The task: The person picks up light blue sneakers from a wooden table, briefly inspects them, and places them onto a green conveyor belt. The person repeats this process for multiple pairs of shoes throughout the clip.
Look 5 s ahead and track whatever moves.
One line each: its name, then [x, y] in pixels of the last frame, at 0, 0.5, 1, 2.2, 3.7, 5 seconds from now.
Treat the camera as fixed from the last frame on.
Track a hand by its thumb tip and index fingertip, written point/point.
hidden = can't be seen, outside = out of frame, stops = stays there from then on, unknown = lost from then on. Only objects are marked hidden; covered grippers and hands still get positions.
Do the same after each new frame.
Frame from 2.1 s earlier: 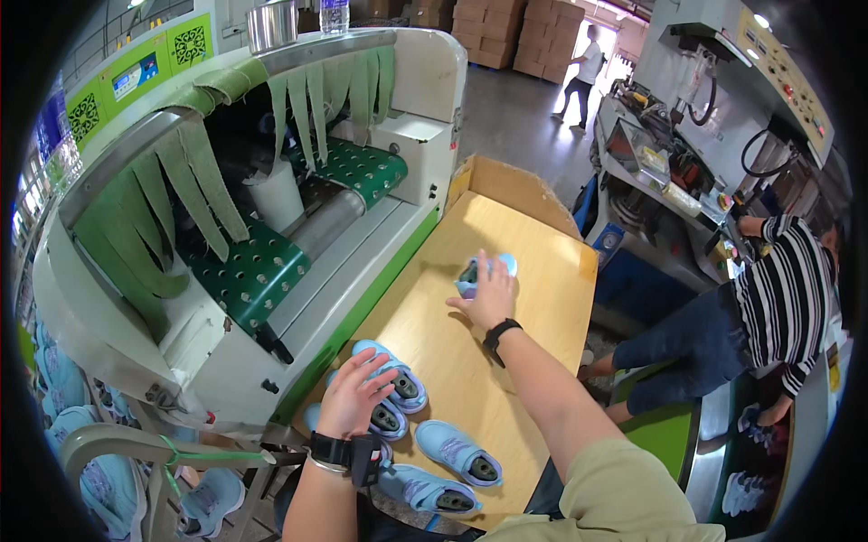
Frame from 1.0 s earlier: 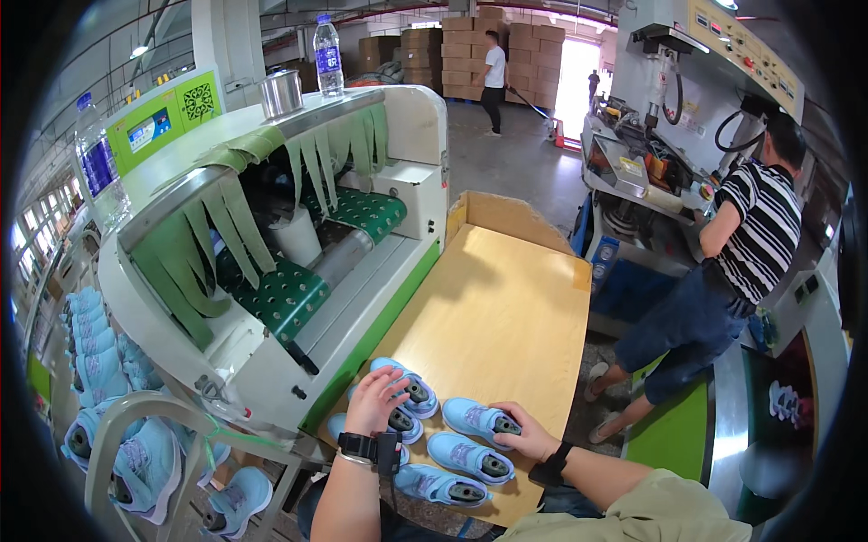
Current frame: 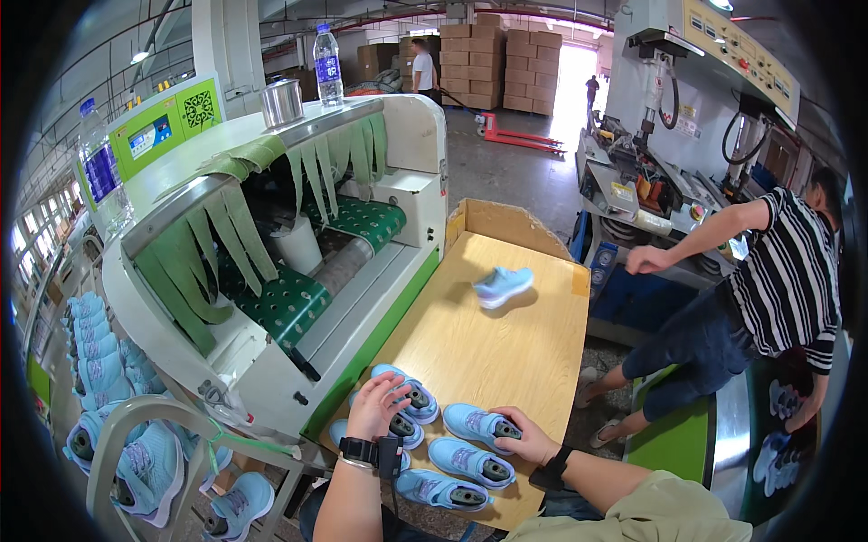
light blue sneaker: [481, 425] [480, 427] [480, 426] [481, 426] [356, 197] [301, 209]
light blue sneaker: [503, 286] [503, 286] [503, 286] [437, 298] [260, 293] [227, 280]
light blue sneaker: hidden hidden hidden hidden [429, 348] [484, 386]
left hand: [386, 380]/[392, 375] [386, 382]/[392, 376] [388, 381]/[393, 375] [380, 370]/[401, 370] [308, 328]/[325, 308] [328, 356]/[345, 338]
right hand: [496, 443]/[493, 413] [496, 444]/[493, 414] [497, 445]/[494, 414] [456, 304]/[459, 318] [401, 208]/[401, 166] [485, 410]/[484, 385]

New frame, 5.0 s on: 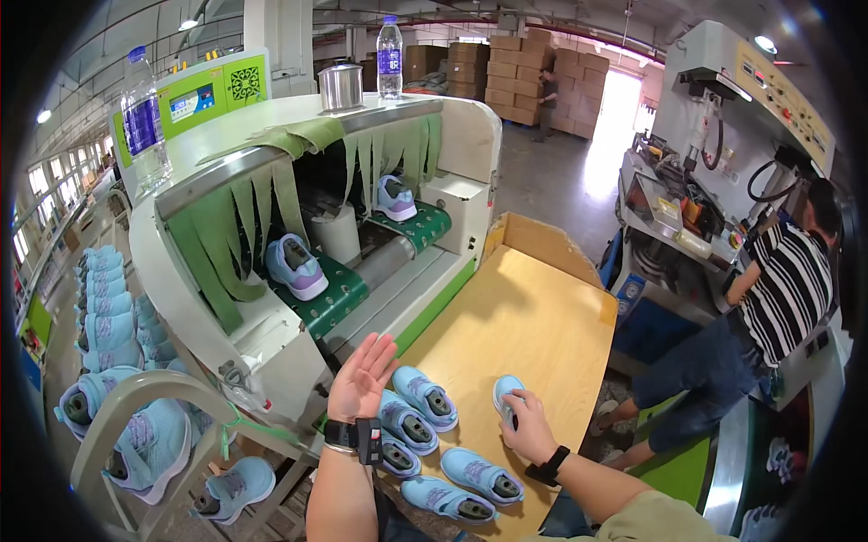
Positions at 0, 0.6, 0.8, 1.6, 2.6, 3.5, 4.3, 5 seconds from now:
light blue sneaker: [510, 401] [510, 401] [510, 401] [510, 400] [511, 400] [494, 429] stops
light blue sneaker: hidden hidden hidden [541, 320] [541, 320] [541, 320] [513, 375] [333, 317]
left hand: [357, 351]/[376, 335] [357, 350]/[377, 335] [357, 351]/[377, 336] [358, 350]/[376, 336] [359, 351]/[377, 337] [365, 346]/[385, 332] [379, 355]/[396, 343] [324, 332]/[354, 312]
right hand: [502, 425]/[505, 400] [505, 422]/[506, 401] [505, 422]/[506, 401] [505, 423]/[506, 401] [505, 423]/[506, 402] [553, 302]/[561, 299] [512, 389]/[526, 360] [497, 460]/[507, 419]

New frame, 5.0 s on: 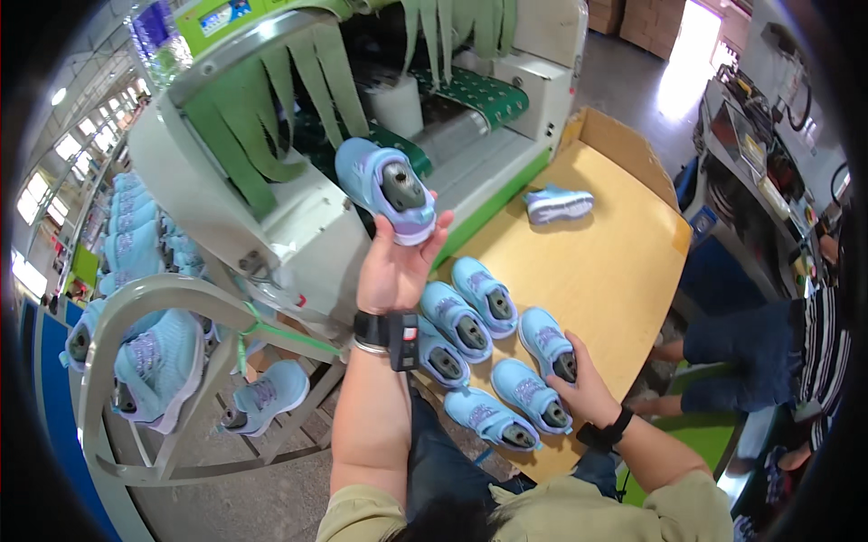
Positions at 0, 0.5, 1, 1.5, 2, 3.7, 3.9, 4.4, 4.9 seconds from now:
light blue sneaker: [548, 347] [517, 60] [432, 70] [432, 70] [432, 70] [432, 70] [432, 70] [432, 70] hidden
light blue sneaker: [387, 190] [367, 159] [332, 142] [332, 142] [332, 142] [332, 142] [332, 142] [332, 142] hidden
light blue sneaker: [559, 205] [559, 205] [555, 211] [555, 312] [553, 360] [556, 364] [556, 364] [567, 260] [393, 71]
light blue sneaker: hidden hidden hidden hidden [719, 266] [589, 247] [486, 215] [359, 165] [303, 140]
left hand: [375, 214]/[414, 191] [380, 208]/[423, 200] [391, 224]/[417, 203] [430, 238]/[452, 222] [440, 248]/[454, 235] [498, 273]/[501, 260] [465, 239]/[504, 233] [377, 204]/[407, 182] [387, 216]/[418, 196]
right hand: [550, 380]/[568, 335] [531, 96]/[547, 53] [534, 199]/[545, 195] [558, 322]/[551, 304] [572, 391]/[559, 365] [597, 285]/[599, 259] [564, 350]/[575, 299] [584, 289]/[603, 241] [484, 147]/[467, 114]

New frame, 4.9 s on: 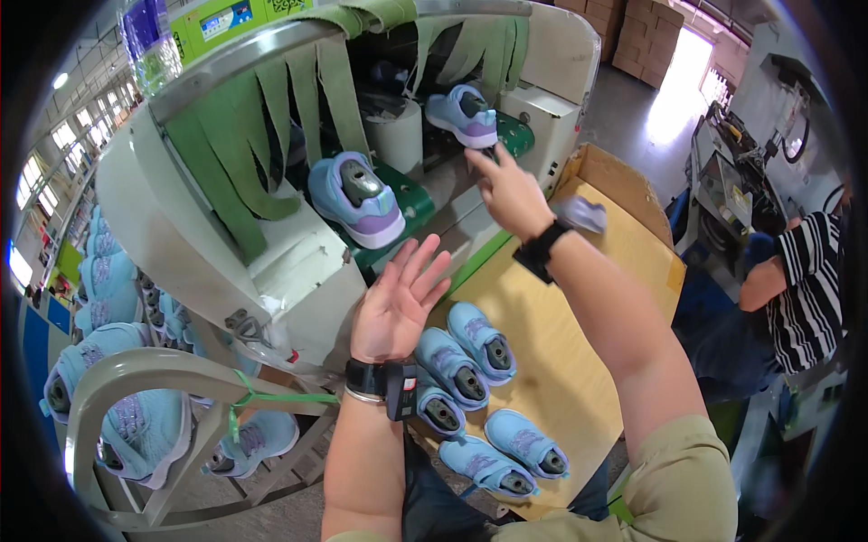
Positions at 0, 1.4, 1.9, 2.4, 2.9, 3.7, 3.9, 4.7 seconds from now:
light blue sneaker: [580, 214] [558, 378] [558, 381] [559, 380] [560, 379] [559, 380] [562, 380] [548, 396]
light blue sneaker: hidden hidden hidden hidden [613, 250] [613, 250] [613, 250] [611, 232]
left hand: [385, 262]/[419, 239] [436, 302]/[462, 253] [415, 293]/[437, 248] [391, 290]/[412, 243] [486, 366]/[516, 299] [485, 319]/[490, 296] [487, 317]/[494, 297] [478, 312]/[485, 297]
right hand: [487, 185]/[472, 148] [570, 396]/[571, 363] [564, 390]/[569, 361] unknown

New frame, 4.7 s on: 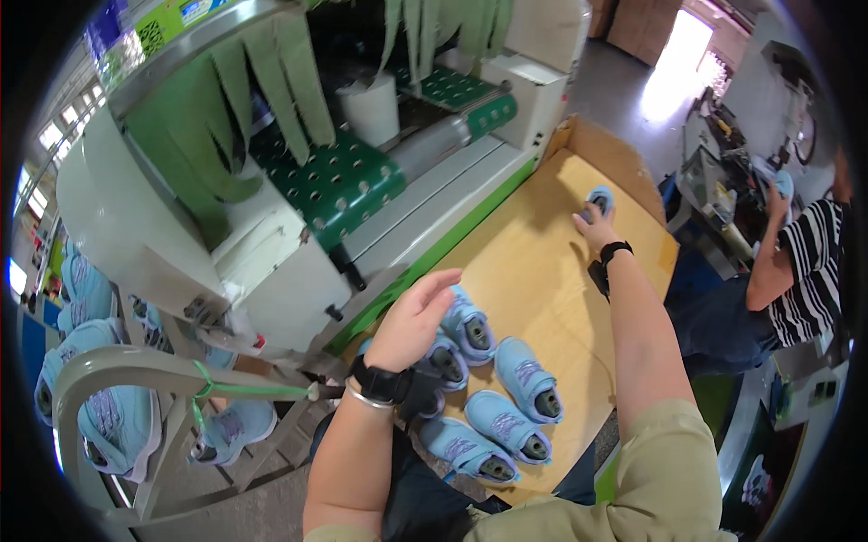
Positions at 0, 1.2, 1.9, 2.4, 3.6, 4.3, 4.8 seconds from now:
light blue sneaker: [528, 381] [525, 386] [499, 320] [348, 178] [301, 139] stops
light blue sneaker: [597, 206] [553, 366] [539, 295] [458, 80] [413, 62] stops
light blue sneaker: hidden [536, 194] [536, 194] [536, 194] [545, 234] [532, 378] [533, 390]
left hand: [451, 292]/[460, 275] [436, 300]/[446, 281] [497, 318]/[522, 286] [333, 209]/[384, 187] [398, 247]/[423, 232] [403, 274]/[429, 259] [402, 273]/[424, 258]
right hand: [575, 221]/[587, 202] [544, 398]/[555, 359] [555, 320]/[559, 277] [488, 104]/[476, 74] [541, 253]/[559, 221] [547, 414]/[558, 371] [556, 342]/[562, 309]

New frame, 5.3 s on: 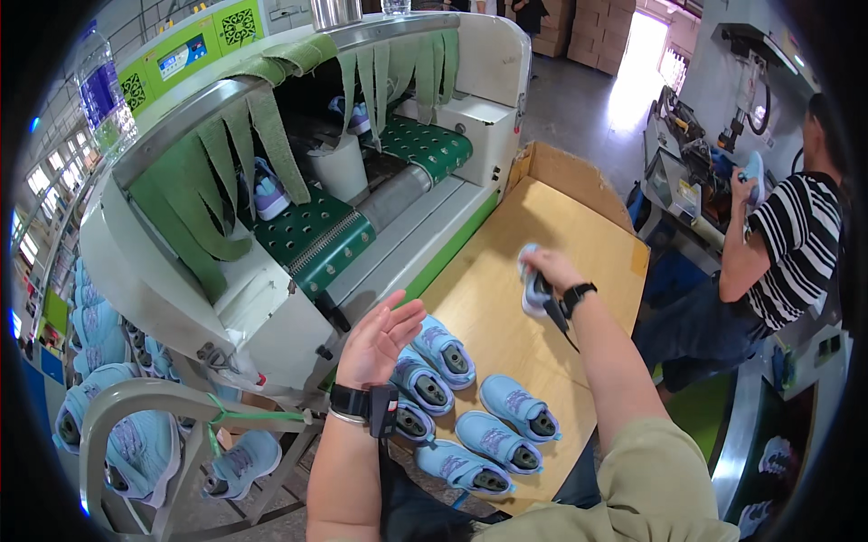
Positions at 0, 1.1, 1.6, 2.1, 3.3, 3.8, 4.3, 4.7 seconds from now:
light blue sneaker: [534, 280] [533, 370] [533, 368] [535, 365] [541, 344] [418, 127] [410, 132] [410, 132]
light blue sneaker: hidden hidden [685, 220] [685, 220] [327, 243] [304, 230] [299, 221] [299, 221]
left hand: [384, 308]/[404, 294] [387, 320]/[404, 304] [386, 320]/[403, 303] [390, 320]/[408, 305] [320, 272]/[351, 245] [337, 274]/[376, 252] [409, 309]/[423, 301] [417, 313]/[427, 307]
right hand: [525, 257]/[528, 269] [541, 389]/[551, 357] [541, 388]/[550, 358] [541, 328]/[550, 299] [555, 349]/[566, 314] [454, 156]/[448, 113] [537, 428]/[533, 391] [528, 430]/[538, 391]

